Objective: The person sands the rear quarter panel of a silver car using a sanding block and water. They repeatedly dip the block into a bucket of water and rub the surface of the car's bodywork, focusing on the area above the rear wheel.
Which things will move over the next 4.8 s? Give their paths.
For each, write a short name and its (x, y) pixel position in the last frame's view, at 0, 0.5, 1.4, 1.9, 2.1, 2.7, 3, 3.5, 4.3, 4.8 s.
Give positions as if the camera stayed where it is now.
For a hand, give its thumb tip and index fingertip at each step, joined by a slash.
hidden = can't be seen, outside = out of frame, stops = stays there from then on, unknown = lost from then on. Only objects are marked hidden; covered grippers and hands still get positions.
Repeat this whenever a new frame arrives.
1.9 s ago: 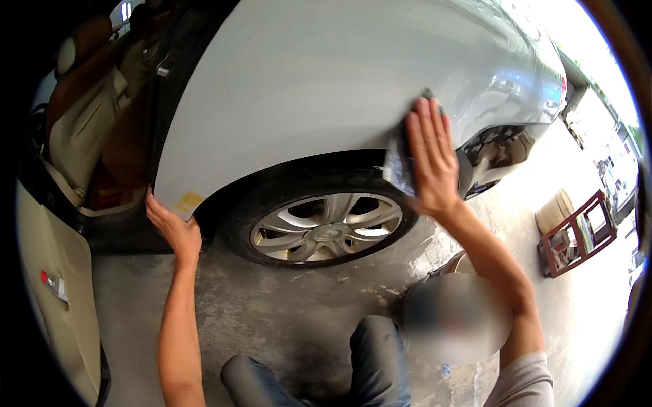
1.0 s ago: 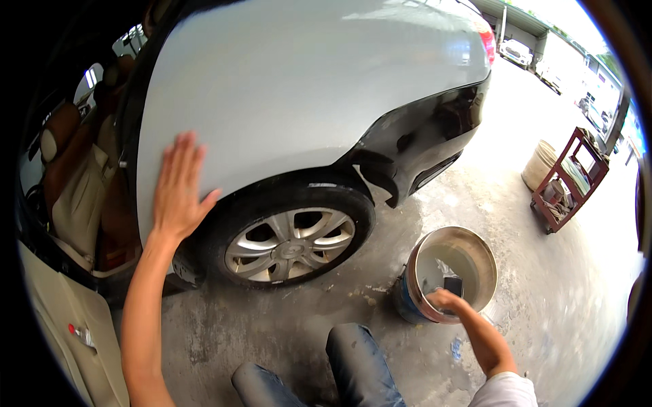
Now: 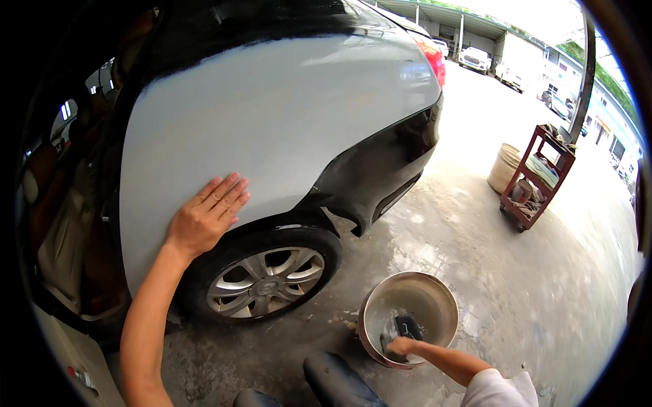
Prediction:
dark sandpaper sheet: (393, 335) (406, 320) (396, 272) (405, 311) (400, 277) (237, 207) (158, 258) (152, 216) (187, 146) (137, 123)
left hand: (229, 216)/(243, 193) (222, 202)/(204, 159) (153, 254)/(140, 220) (163, 244)/(139, 213) (171, 245)/(145, 217) (160, 286)/(118, 258) (159, 285)/(119, 261) (158, 290)/(120, 266) stops
right hand: (384, 350)/(388, 352) (401, 313)/(392, 314) (398, 272)/(388, 267) (405, 308)/(394, 309) (402, 267)/(385, 272) (255, 205)/(220, 179) (181, 259)/(145, 241) (171, 241)/(138, 193) (198, 164)/(176, 110) (150, 143)/(132, 103)

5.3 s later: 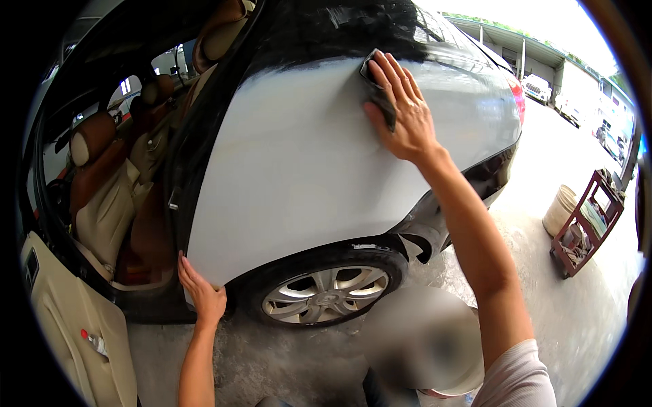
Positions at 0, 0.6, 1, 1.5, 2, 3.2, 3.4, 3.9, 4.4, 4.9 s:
dark sandpaper sheet: (378, 92) (419, 87) (301, 204) (267, 257) (238, 268) (232, 250) (208, 288) (216, 253) (216, 210) (217, 195)
left hand: (217, 282)/(181, 255) (218, 281)/(183, 256) (218, 284)/(182, 257) (212, 292)/(181, 268) (213, 301)/(183, 285) (300, 372)/(297, 363) (312, 371)/(309, 363) (316, 375)/(310, 376) (302, 374)/(299, 374) (300, 375)/(297, 376)
right hand: (361, 104)/(371, 60) (393, 99)/(415, 65) (311, 212)/(276, 189) (276, 261)/(241, 249) (253, 274)/(220, 266) (244, 259)/(208, 238) (225, 279)/(192, 273) (236, 251)/(195, 241) (226, 231)/(190, 208) (236, 213)/(195, 187)

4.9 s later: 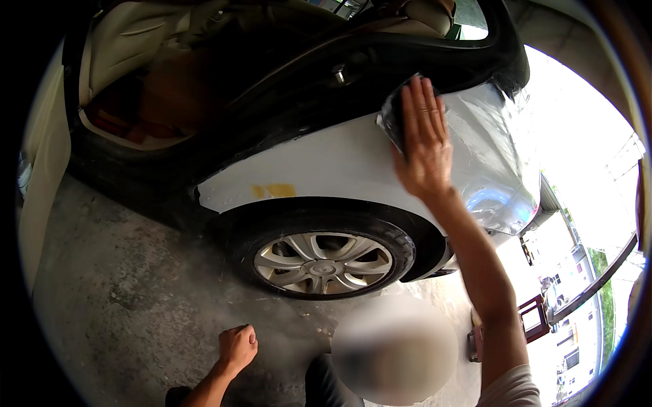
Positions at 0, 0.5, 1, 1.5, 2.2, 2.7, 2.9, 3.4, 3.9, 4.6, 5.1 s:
dark sandpaper sheet: (399, 115) (463, 108) (396, 164) (317, 171) (314, 181) (369, 192) (270, 192) (444, 302) (369, 363) (474, 216) (382, 354)
left hand: (253, 338)/(250, 339) (251, 333)/(250, 334) (256, 337)/(254, 338) (261, 337)/(258, 338) (253, 337)/(253, 338) (240, 335)/(239, 336) (246, 333)/(245, 335) (226, 303)/(224, 295) (383, 187)/(407, 153) (308, 185)/(349, 172) (282, 172)/(329, 171)
right hand: (390, 141)/(392, 90) (438, 128)/(448, 86) (384, 184)/(391, 133) (342, 182)/(329, 133) (313, 196)/(285, 163) (358, 203)/(342, 165) (301, 202)/(277, 163) (434, 309)/(435, 295) (367, 365)/(367, 365) (481, 219)/(465, 210) (385, 353)/(376, 350)

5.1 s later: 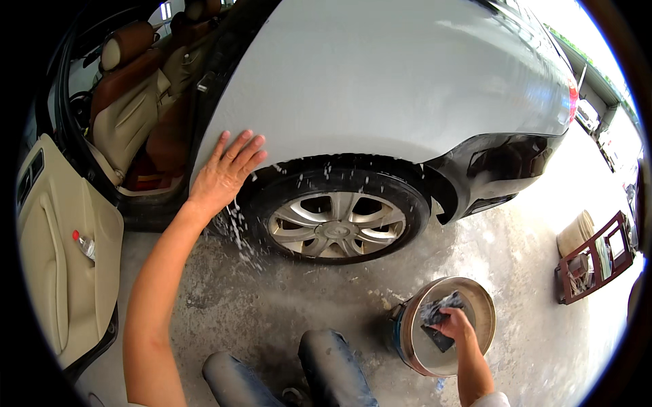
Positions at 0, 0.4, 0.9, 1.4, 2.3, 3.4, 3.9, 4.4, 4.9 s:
dark sandpaper sheet: (440, 310) (453, 321) (381, 139) (234, 194) (232, 182) (224, 207) (231, 205) (223, 214) (215, 243)
left hand: (236, 164)/(265, 146) (236, 170)/(258, 155) (236, 209)/(238, 187) (239, 243)/(223, 215) (249, 301)/(243, 283) (255, 300)/(250, 287) (258, 300)/(255, 290) (261, 290)/(259, 280) (202, 267)/(227, 271)
right hand: (442, 309)/(434, 306) (451, 318)/(445, 315) (386, 141)/(369, 138) (240, 190)/(221, 180) (240, 187)/(214, 172) (233, 207)/(214, 194) (240, 206)/(216, 192) (232, 217)/(213, 205) (225, 250)/(207, 237)

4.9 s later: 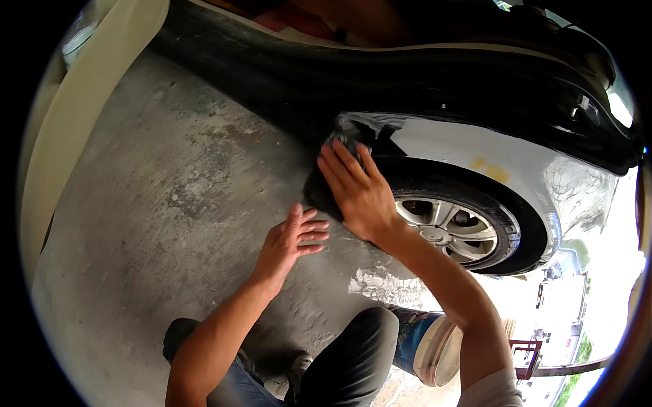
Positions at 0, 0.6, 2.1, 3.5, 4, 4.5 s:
dark sandpaper sheet: (332, 175) (363, 225) (448, 158) (391, 177) (400, 170) (440, 176)
left hand: (301, 204)/(320, 222) (333, 239)/(334, 238) (316, 260)/(311, 250) (322, 288)/(317, 273) (303, 286)/(297, 269) (312, 275)/(305, 260)
right hand: (341, 194)/(325, 158) (360, 236)/(350, 224) (450, 165)/(445, 123) (405, 180)/(389, 146) (410, 175)/(391, 141) (440, 177)/(434, 138)

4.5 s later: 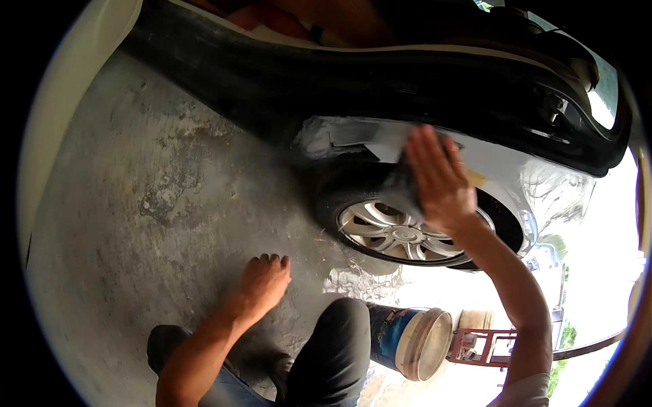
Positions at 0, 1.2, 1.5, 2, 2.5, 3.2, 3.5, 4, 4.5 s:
dark sandpaper sheet: (414, 178) (513, 185) (366, 162) (385, 166) (483, 195) (536, 195) (529, 194) (515, 200) (538, 218)
left hand: (287, 279)/(279, 264) (269, 285)/(265, 267) (292, 282)/(289, 263) (279, 281)/(275, 261) (272, 279)/(268, 260) (412, 191)/(435, 156) (511, 185)/(539, 167) (486, 173)/(515, 174) (425, 167)/(462, 169)
right hand: (414, 179)/(408, 141) (501, 186)/(523, 153) (383, 171)/(380, 128) (393, 169)/(393, 125) (477, 195)/(494, 158) (529, 199)/(546, 167) (534, 195)/(541, 166) (517, 203)/(533, 175) (539, 209)/(533, 204)

